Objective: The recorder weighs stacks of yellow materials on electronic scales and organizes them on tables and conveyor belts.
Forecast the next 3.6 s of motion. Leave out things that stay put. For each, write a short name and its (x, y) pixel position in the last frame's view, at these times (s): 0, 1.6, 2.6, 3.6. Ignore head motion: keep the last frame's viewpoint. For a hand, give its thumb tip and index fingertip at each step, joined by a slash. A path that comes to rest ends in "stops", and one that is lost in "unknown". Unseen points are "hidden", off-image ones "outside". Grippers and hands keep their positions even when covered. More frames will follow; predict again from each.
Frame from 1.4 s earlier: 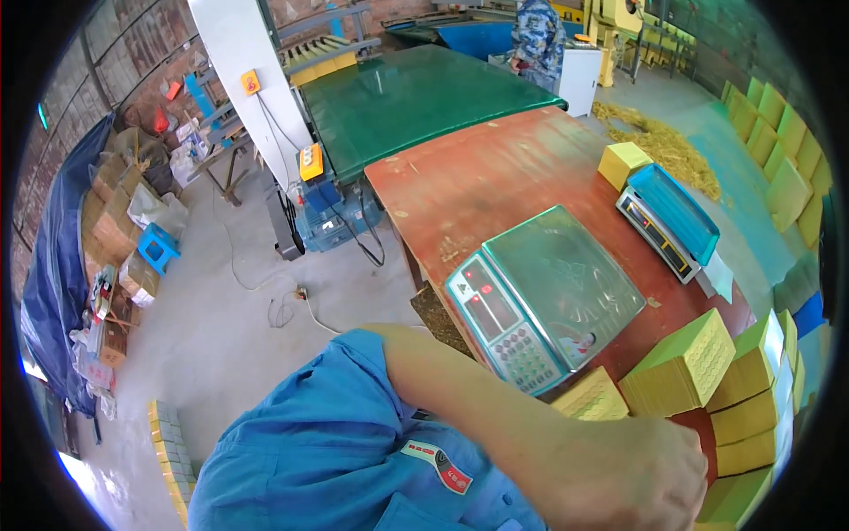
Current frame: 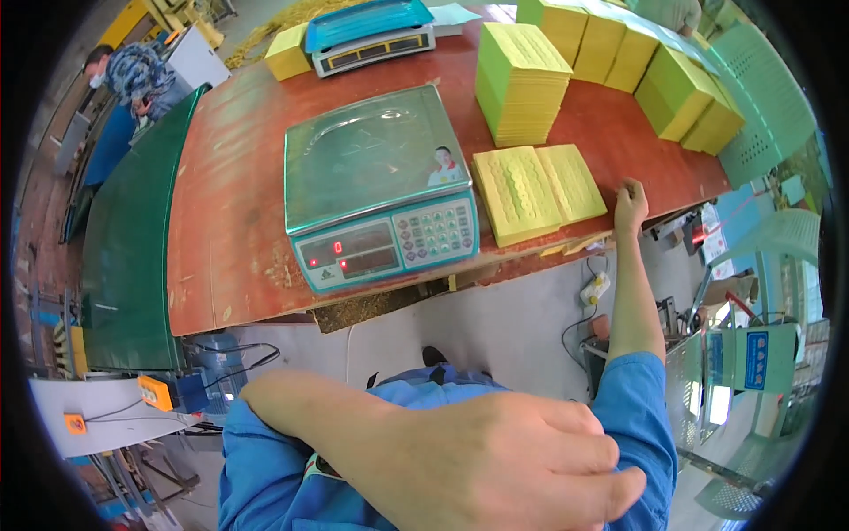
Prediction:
left hand: outside (588, 351)/(612, 333) (653, 457)/(667, 446) (639, 471)/(648, 456)
right hand: (621, 189)/(621, 180) (492, 491)/(491, 488) (619, 443)/(627, 438) (565, 461)/(561, 458)

